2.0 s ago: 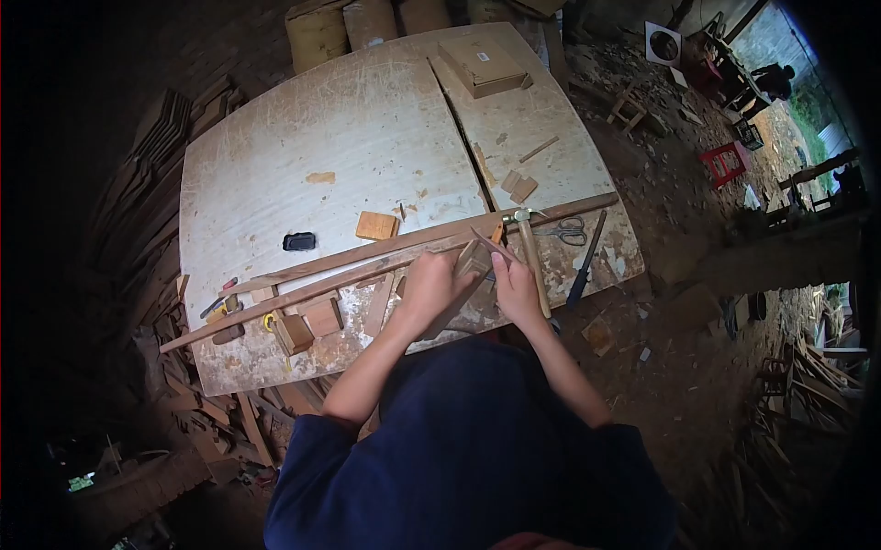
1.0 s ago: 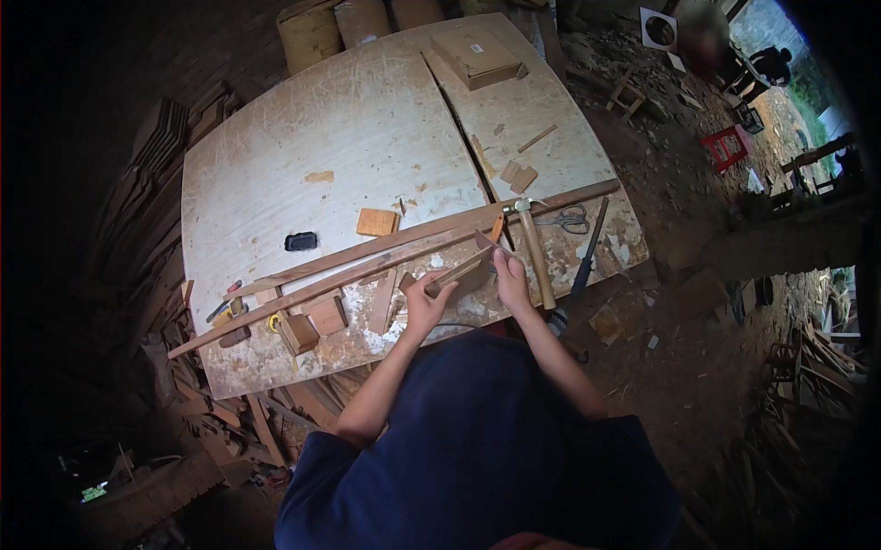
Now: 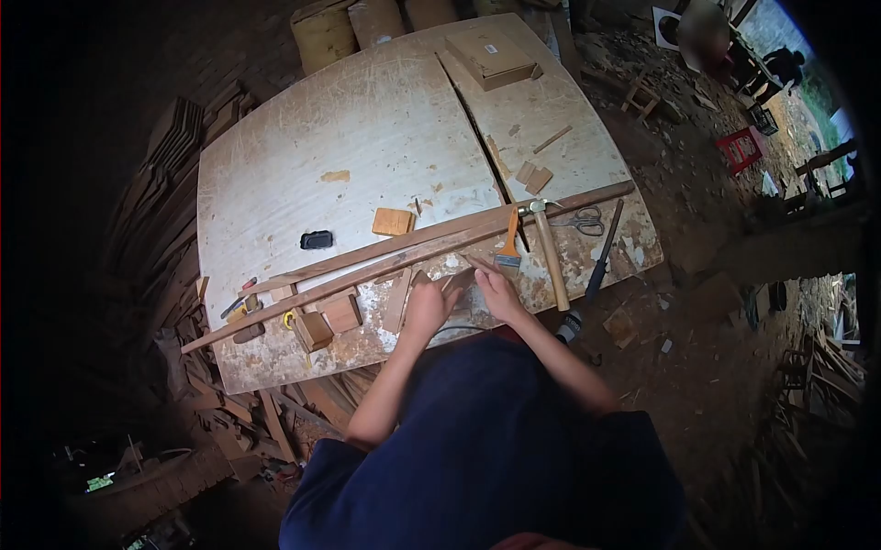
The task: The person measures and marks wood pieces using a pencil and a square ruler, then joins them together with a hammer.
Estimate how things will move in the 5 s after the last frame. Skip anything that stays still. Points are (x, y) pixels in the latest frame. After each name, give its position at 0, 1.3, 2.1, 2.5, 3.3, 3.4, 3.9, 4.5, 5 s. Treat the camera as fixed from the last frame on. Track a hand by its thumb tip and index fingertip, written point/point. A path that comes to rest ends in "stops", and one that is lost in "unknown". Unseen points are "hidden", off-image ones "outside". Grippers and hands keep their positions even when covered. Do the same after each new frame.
flat wooden box lid panel: (456, 283) (450, 297) (450, 296) (448, 288) (442, 300) (439, 305) (442, 291) (437, 289) (454, 288)
green-backed sandpaper piece: (480, 265) (461, 274) (460, 274) (461, 263) (444, 273) (437, 284) (454, 265) (439, 265) (471, 254)
right hand: (470, 272)/(461, 256) (466, 280)/(452, 274) (467, 272)/(454, 269) (464, 271)/(452, 264) (446, 280)/(436, 275) (450, 277)/(438, 271) (454, 269)/(447, 266) (445, 269)/(435, 268) (473, 251)/(477, 260)

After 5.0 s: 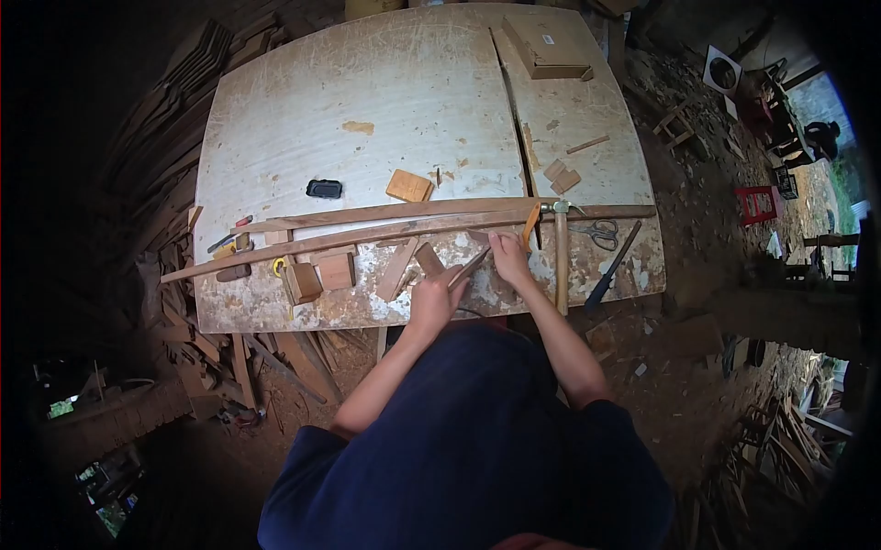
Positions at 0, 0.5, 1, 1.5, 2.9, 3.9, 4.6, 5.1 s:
flat wooden box lid panel: (465, 271) (461, 270) (440, 267) (453, 260) (471, 271) (474, 276) (463, 274) (472, 263)
green-backed sandpaper piece: (486, 239) (469, 243) (444, 246) (471, 234) (483, 242) (484, 240) (416, 250) (416, 250)
left hand: (465, 280)/(460, 267) (464, 274)/(457, 264) (451, 260)/(441, 260) (453, 264)/(443, 262) (473, 281)/(466, 269) (476, 285)/(470, 273) (464, 282)/(459, 270) (474, 268)/(472, 254)
right hand: (489, 236)/(490, 246) (481, 252)/(475, 253) (451, 258)/(440, 249) (476, 237)/(471, 238) (490, 241)/(488, 249) (492, 230)/(493, 241) (517, 241)/(524, 241) (505, 236)/(498, 230)

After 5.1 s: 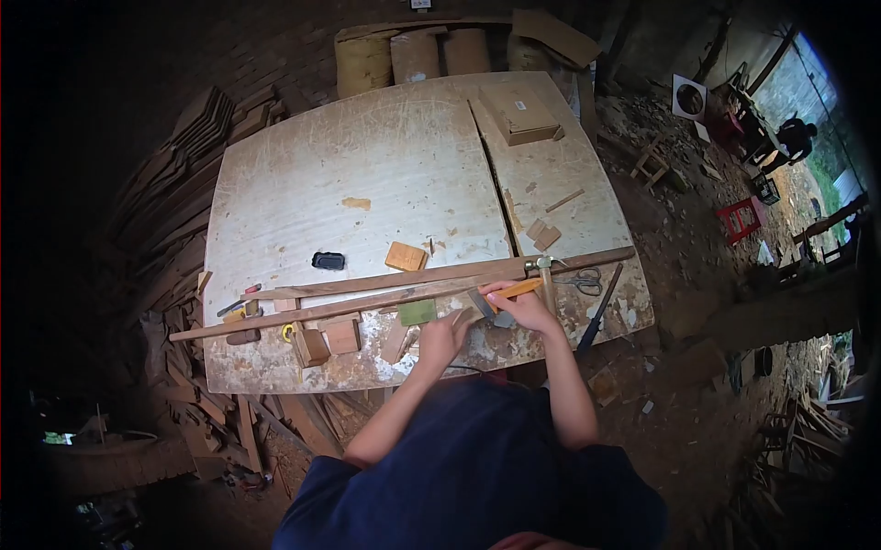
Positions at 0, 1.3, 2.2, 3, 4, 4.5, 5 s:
flat wooden box lid panel: (465, 319) (466, 325) (463, 321) (440, 312) (434, 315) stops
orange-handled paintbrush: (505, 293) (506, 285) (500, 285) (475, 314) (464, 307) (456, 319) (463, 305)
left hand: (468, 323)/(464, 311) (469, 337)/(467, 326) (465, 328)/(460, 318) (438, 310)/(441, 309) (419, 312)/(427, 314) stops
right hand: (492, 292)/(486, 288) (487, 296)/(483, 294) (484, 290)/(479, 291) (457, 318)/(453, 316) (446, 312)/(440, 310) (439, 326)/(432, 324) (448, 305)/(441, 305)

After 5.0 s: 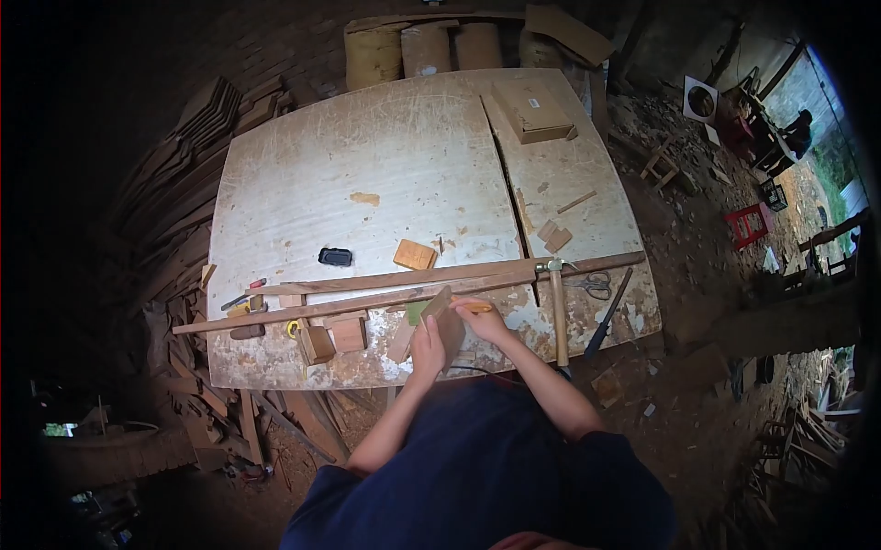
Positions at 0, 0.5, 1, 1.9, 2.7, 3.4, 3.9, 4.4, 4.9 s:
flat wooden box lid panel: (443, 322) (441, 326) (442, 321) (485, 326) (476, 320) (443, 315) (432, 318) (429, 324) (428, 326)
orange-handled paintbrush: (474, 308) (473, 306) (478, 336) (540, 337) (534, 321) (493, 311) (481, 304) (476, 308) (466, 309)
left hand: (429, 316)/(435, 315) (424, 319)/(431, 317) (423, 320)/(432, 320) (487, 349)/(477, 318) (467, 326)/(457, 314) (436, 327)/(431, 315) (425, 328)/(420, 315) (428, 332)/(423, 319) (429, 336)/(425, 325)
right hand: (457, 308)/(451, 307) (456, 309)/(450, 307) (459, 345)/(450, 340) (526, 334)/(521, 332) (519, 318)/(512, 312) (472, 314)/(465, 308) (462, 309)/(454, 306) (464, 311)/(457, 307) (452, 314)/(444, 313)

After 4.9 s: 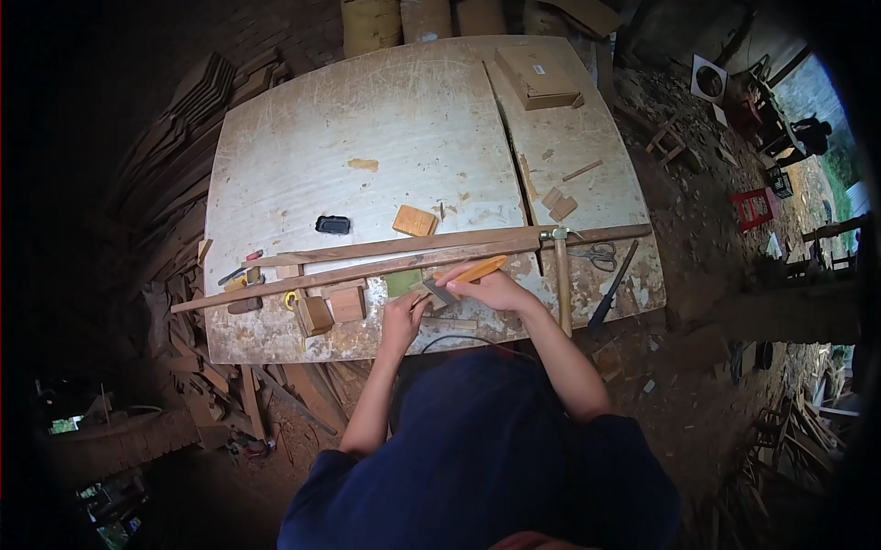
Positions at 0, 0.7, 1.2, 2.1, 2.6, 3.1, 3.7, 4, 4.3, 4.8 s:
flat wooden box lid panel: (428, 294) (439, 287) (439, 294) (438, 306) (444, 303) (451, 292) stops
orange-handled paintbrush: (468, 276) (480, 257) (459, 288) (459, 306) (476, 288) (496, 299) (487, 275) (477, 263) (473, 261) (484, 279)
left hand: (429, 305)/(425, 293) (432, 304)/(428, 289) (415, 297)/(418, 300) (417, 296)/(421, 307) (416, 292)/(427, 294) (442, 270)/(443, 259) (440, 271)/(440, 257) stops
right hand: (454, 282)/(445, 281) (469, 259)/(464, 258) (447, 290)/(440, 287) (449, 307)/(442, 306) (461, 293)/(455, 291) (477, 300)/(470, 295) (470, 280)/(462, 278) (462, 269)/(454, 267) (459, 269)/(453, 269) (469, 285)/(464, 281)

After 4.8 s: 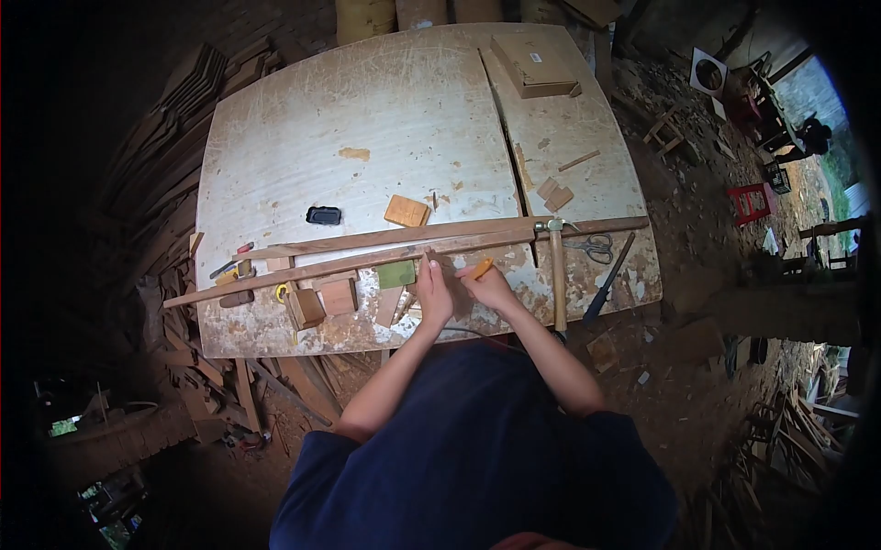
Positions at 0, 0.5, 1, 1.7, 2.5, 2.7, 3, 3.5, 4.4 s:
flat wooden box lid panel: (445, 283) (443, 288) (427, 295) (444, 294) (445, 282) (448, 283) (461, 285) (478, 298) (464, 304)
orange-handled paintbrush: (478, 271) (481, 265) (444, 262) (467, 265) (481, 275) (482, 278) (506, 280) (514, 279) (481, 285)
left hand: (432, 260)/(429, 247) (418, 268)/(422, 254) (409, 280)/(413, 271) (418, 275)/(419, 264) (434, 263)/(436, 261) (434, 262)/(433, 256) (455, 272)/(455, 256) (472, 316)/(476, 271) (447, 314)/(431, 276)
right hand: (462, 277)/(457, 273) (462, 268)/(456, 265) (435, 266)/(428, 263) (454, 270)/(448, 267) (464, 283)/(455, 276) (469, 283)/(463, 276) (488, 287)/(482, 279) (499, 279)/(491, 271) (472, 290)/(466, 286)

